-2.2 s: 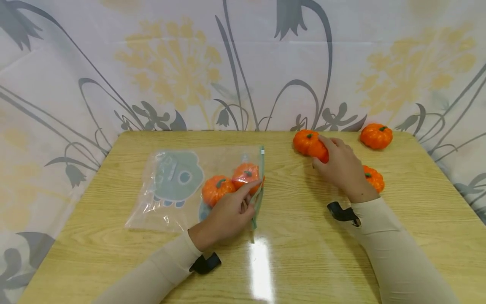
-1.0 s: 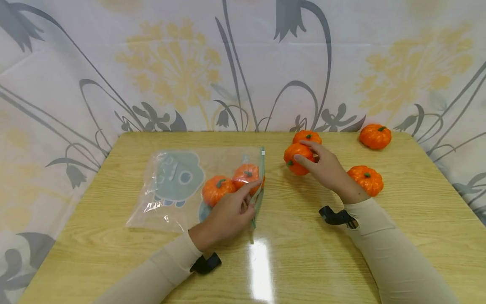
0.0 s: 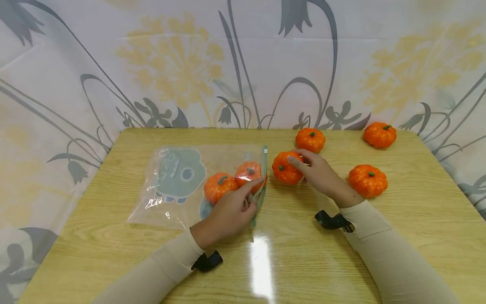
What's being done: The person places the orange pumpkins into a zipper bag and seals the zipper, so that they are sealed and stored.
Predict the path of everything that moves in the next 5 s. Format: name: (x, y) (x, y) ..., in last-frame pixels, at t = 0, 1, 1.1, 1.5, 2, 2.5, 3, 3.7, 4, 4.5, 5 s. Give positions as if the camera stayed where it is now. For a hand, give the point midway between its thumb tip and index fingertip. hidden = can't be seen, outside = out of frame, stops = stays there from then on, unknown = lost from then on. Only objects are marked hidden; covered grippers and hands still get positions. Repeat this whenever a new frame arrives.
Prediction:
small orange pumpkin: (289, 168) (280, 179) (280, 179) (277, 180) (273, 181) (271, 181) (268, 180) (263, 180) (261, 179) (259, 178) (255, 177)
small orange pumpkin: (220, 188) (215, 188) (215, 188) (211, 189) (209, 190) (206, 191) (204, 192) (201, 193) (201, 194) (199, 195) (197, 196)
small orange pumpkin: (249, 175) (246, 176) (245, 176) (242, 176) (239, 177) (236, 177) (234, 177) (231, 178) (230, 178) (227, 177) (224, 176)
right hand: (290, 155) (281, 164) (281, 165) (279, 166) (278, 166) (277, 168) (275, 170) (273, 173) stops

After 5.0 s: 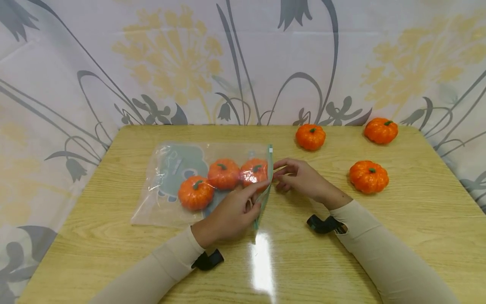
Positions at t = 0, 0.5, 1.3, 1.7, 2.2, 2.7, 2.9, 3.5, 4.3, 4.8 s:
small orange pumpkin: (310, 137) (310, 137) (310, 137) (310, 137) (310, 137) (309, 137) (309, 137) (309, 138) (306, 145) (302, 155)
right hand: (276, 171) (276, 174) (287, 160) (297, 151) (308, 140) (303, 135) (303, 134) (303, 138) (302, 145) (298, 157)

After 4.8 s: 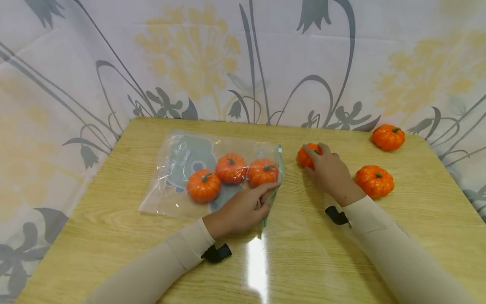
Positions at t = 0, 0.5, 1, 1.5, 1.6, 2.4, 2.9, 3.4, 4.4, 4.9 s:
small orange pumpkin: (264, 173) (264, 173) (264, 173) (264, 173) (264, 173) (259, 175) (254, 175) (251, 176) (244, 179) (243, 180)
small orange pumpkin: (311, 156) (305, 168) (297, 175) (295, 176) (295, 176) (293, 179) (290, 180) (285, 181) (277, 182) (276, 180)
small orange pumpkin: (231, 168) (231, 168) (231, 168) (231, 168) (231, 168) (229, 167) (227, 164) (223, 164) stops
right hand: (306, 157) (300, 170) (292, 177) (293, 176) (294, 176) (291, 177) (288, 178) (284, 179) stops

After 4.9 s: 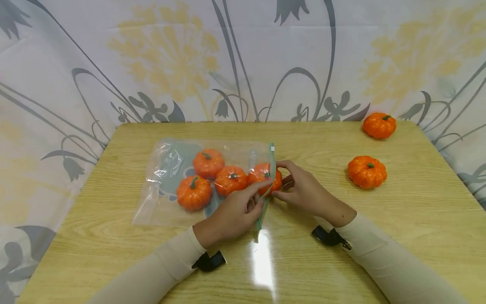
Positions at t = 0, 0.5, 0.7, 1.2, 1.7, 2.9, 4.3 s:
small orange pumpkin: (232, 182) (229, 183) (228, 183) (227, 185) (224, 186) stops
small orange pumpkin: (265, 179) (264, 178) (262, 179) (260, 179) (258, 178) stops
right hand: (274, 179) (275, 178) (275, 178) (275, 178) (273, 179) (281, 173) (312, 172)

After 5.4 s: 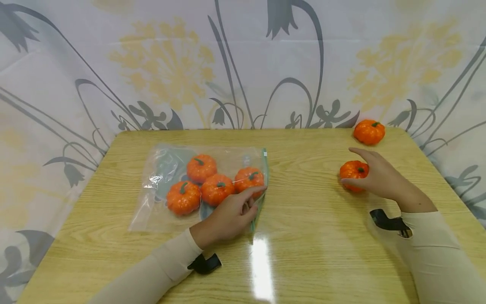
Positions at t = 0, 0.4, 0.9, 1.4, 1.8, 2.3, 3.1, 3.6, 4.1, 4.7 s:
small orange pumpkin: (355, 176) (354, 174) (351, 172) (342, 172) (333, 174) (320, 178) (295, 186) (278, 179) (276, 180) (274, 181)
right hand: (344, 164) (348, 168) (345, 170) (336, 169) (326, 170) (315, 175) (290, 183) (274, 178) (273, 178) (271, 180)

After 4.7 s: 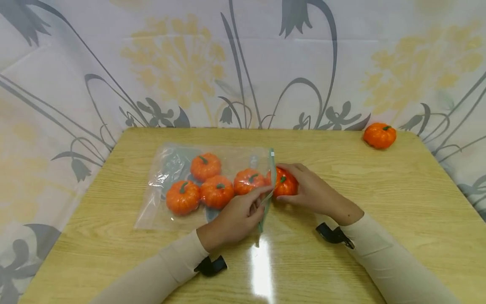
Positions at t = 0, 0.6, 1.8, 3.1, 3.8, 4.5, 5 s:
small orange pumpkin: (217, 193) (214, 193) (212, 195) (207, 196) (207, 197) (201, 199) (201, 199)
small orange pumpkin: (250, 183) (247, 185) (243, 187) (239, 186) (239, 184) (228, 180) (226, 179)
small orange pumpkin: (283, 183) (280, 183) (277, 184) (271, 178) (270, 178) (259, 176) (256, 172)
small orange pumpkin: (183, 198) (180, 197) (177, 197) (172, 199) (174, 199) (166, 202) (165, 203)

